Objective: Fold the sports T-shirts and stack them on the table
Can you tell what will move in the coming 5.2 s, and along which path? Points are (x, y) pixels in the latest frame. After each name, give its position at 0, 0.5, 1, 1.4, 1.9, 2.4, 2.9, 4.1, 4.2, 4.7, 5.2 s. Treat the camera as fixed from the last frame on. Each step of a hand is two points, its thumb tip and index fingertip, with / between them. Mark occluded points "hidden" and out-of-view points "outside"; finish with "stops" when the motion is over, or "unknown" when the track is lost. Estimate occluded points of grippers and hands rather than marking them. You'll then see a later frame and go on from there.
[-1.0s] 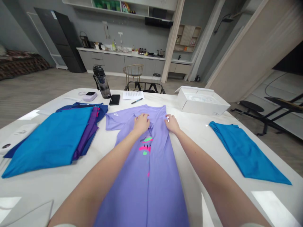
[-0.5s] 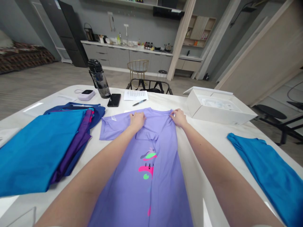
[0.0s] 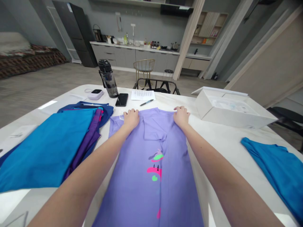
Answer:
lavender T-shirt: (151, 165) (151, 163) (150, 163) (158, 165) (160, 163) (163, 161) (162, 164) (165, 194) (166, 198) (170, 217) outside
left hand: (138, 115)/(138, 114) (116, 119)/(115, 118) (141, 103)/(138, 105) (163, 120)/(164, 116) (158, 114)/(157, 113) (159, 111)/(158, 108) (166, 143)/(167, 134) (153, 193)/(152, 171) (146, 206)/(145, 181) outside outside
right hand: (175, 113)/(173, 110) (141, 112)/(140, 111) (151, 105)/(149, 105) (175, 112)/(174, 117) (175, 123)/(176, 125) (180, 117)/(183, 115) (169, 139)/(168, 131) (165, 176)/(167, 159) (165, 178)/(167, 161) (152, 194)/(141, 187) outside

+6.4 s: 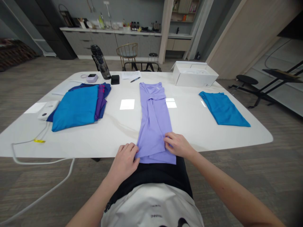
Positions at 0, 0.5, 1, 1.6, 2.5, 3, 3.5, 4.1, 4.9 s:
lavender T-shirt: (155, 117) (156, 117) (156, 116) (157, 113) (156, 103) (154, 94) (153, 97) (154, 99) (153, 94)
left hand: (136, 156)/(139, 155) (148, 160)/(149, 153) (135, 147)/(146, 149) (147, 132)/(148, 133) (148, 97)/(149, 97) (145, 78)/(147, 79) (143, 81)/(142, 82) (142, 81)/(141, 81) (152, 99)/(151, 95)
right hand: (166, 143)/(163, 142) (160, 146)/(160, 145) (170, 145)/(167, 147) (174, 132)/(173, 133) (165, 97)/(163, 97) (162, 78)/(161, 79) (161, 82)/(162, 84) (161, 84)/(162, 85) (157, 100)/(157, 96)

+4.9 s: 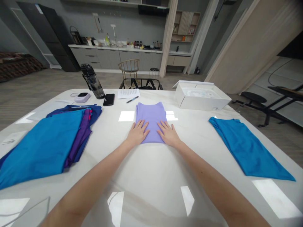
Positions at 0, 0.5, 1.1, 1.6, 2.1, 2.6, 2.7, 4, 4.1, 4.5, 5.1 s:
lavender T-shirt: (152, 122) (152, 122) (152, 126) (155, 161) (155, 157) (158, 159) (163, 165) outside outside (264, 156) (203, 155)
left hand: (150, 130)/(149, 123) (153, 142)/(153, 132) (135, 145)/(138, 145) (139, 170)/(140, 172) (144, 129)/(138, 126) (147, 124)/(146, 123) (153, 125)/(151, 124) (267, 139)/(260, 138) (260, 129)/(255, 128) (217, 125)/(213, 120) (158, 137)/(161, 134)
right hand: (157, 130)/(157, 123) (159, 139)/(158, 131) (172, 144)/(169, 145) (175, 173)/(174, 174) (164, 129)/(170, 130) (174, 129)/(177, 131) (182, 131)/(183, 133) outside outside (243, 130)/(246, 123) (168, 141)/(166, 143)

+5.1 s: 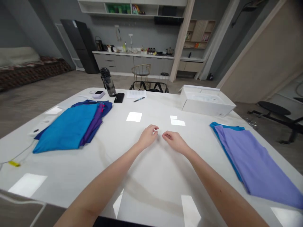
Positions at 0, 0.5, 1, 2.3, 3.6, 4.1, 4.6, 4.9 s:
bright blue T-shirt with chest logos: (70, 127) (52, 126) (54, 127) (146, 164) (147, 149) (145, 142) (143, 137) (139, 137)
left hand: (156, 132)/(159, 130) (89, 115)/(90, 111) (83, 108)/(85, 108) (152, 125)/(148, 120) (138, 116)/(141, 115) (143, 117)/(141, 113) (105, 108)/(105, 106) (120, 115)/(123, 112)
right hand: (164, 136)/(162, 138) (109, 133)/(108, 135) (117, 136)/(116, 138) (149, 170)/(147, 162) (150, 122)/(153, 116) (146, 114)/(148, 112) (147, 112)/(146, 112) (129, 117)/(134, 114)

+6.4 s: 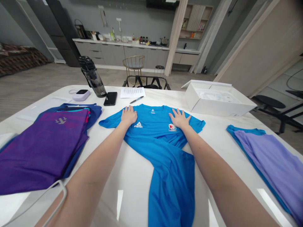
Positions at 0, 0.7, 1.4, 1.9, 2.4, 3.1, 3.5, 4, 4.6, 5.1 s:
bright blue T-shirt with chest logos: (161, 146) (163, 148) (150, 161) (150, 167) (153, 181) (155, 180) (157, 185) (156, 189) (155, 173) (156, 170)
left hand: (136, 111)/(133, 106) (163, 154)/(166, 147) outside outside outside outside outside (157, 161)/(155, 145) (124, 127)/(120, 120) (124, 127)/(124, 119)
right hand: (170, 113)/(173, 109) (170, 153)/(173, 149) (172, 206)/(169, 193) (166, 222)/(170, 217) outside outside outside (163, 170)/(162, 153) (191, 129)/(193, 126) (196, 130)/(195, 124)

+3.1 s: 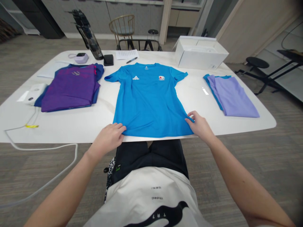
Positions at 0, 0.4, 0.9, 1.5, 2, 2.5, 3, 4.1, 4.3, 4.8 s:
bright blue T-shirt with chest logos: (149, 99) (150, 103) (150, 105) (150, 106) (150, 103) (151, 103) (150, 102) (150, 98) stops
left hand: (122, 134)/(126, 134) (131, 130)/(126, 132) (150, 90)/(148, 83) (125, 78)/(121, 74) (125, 77)/(123, 73) (130, 71)/(127, 69) (121, 77)/(119, 81) (119, 65)/(116, 68) (122, 69)/(119, 71) (121, 61)/(119, 62)
right hand: (185, 119)/(187, 117) (184, 130)/(181, 121) (153, 93)/(153, 87) (175, 75)/(177, 76) (178, 75)/(178, 73) (175, 72)/(179, 70) (177, 71)/(180, 69) (181, 65)/(183, 66) (171, 64)/(172, 65) (158, 66)/(161, 65)

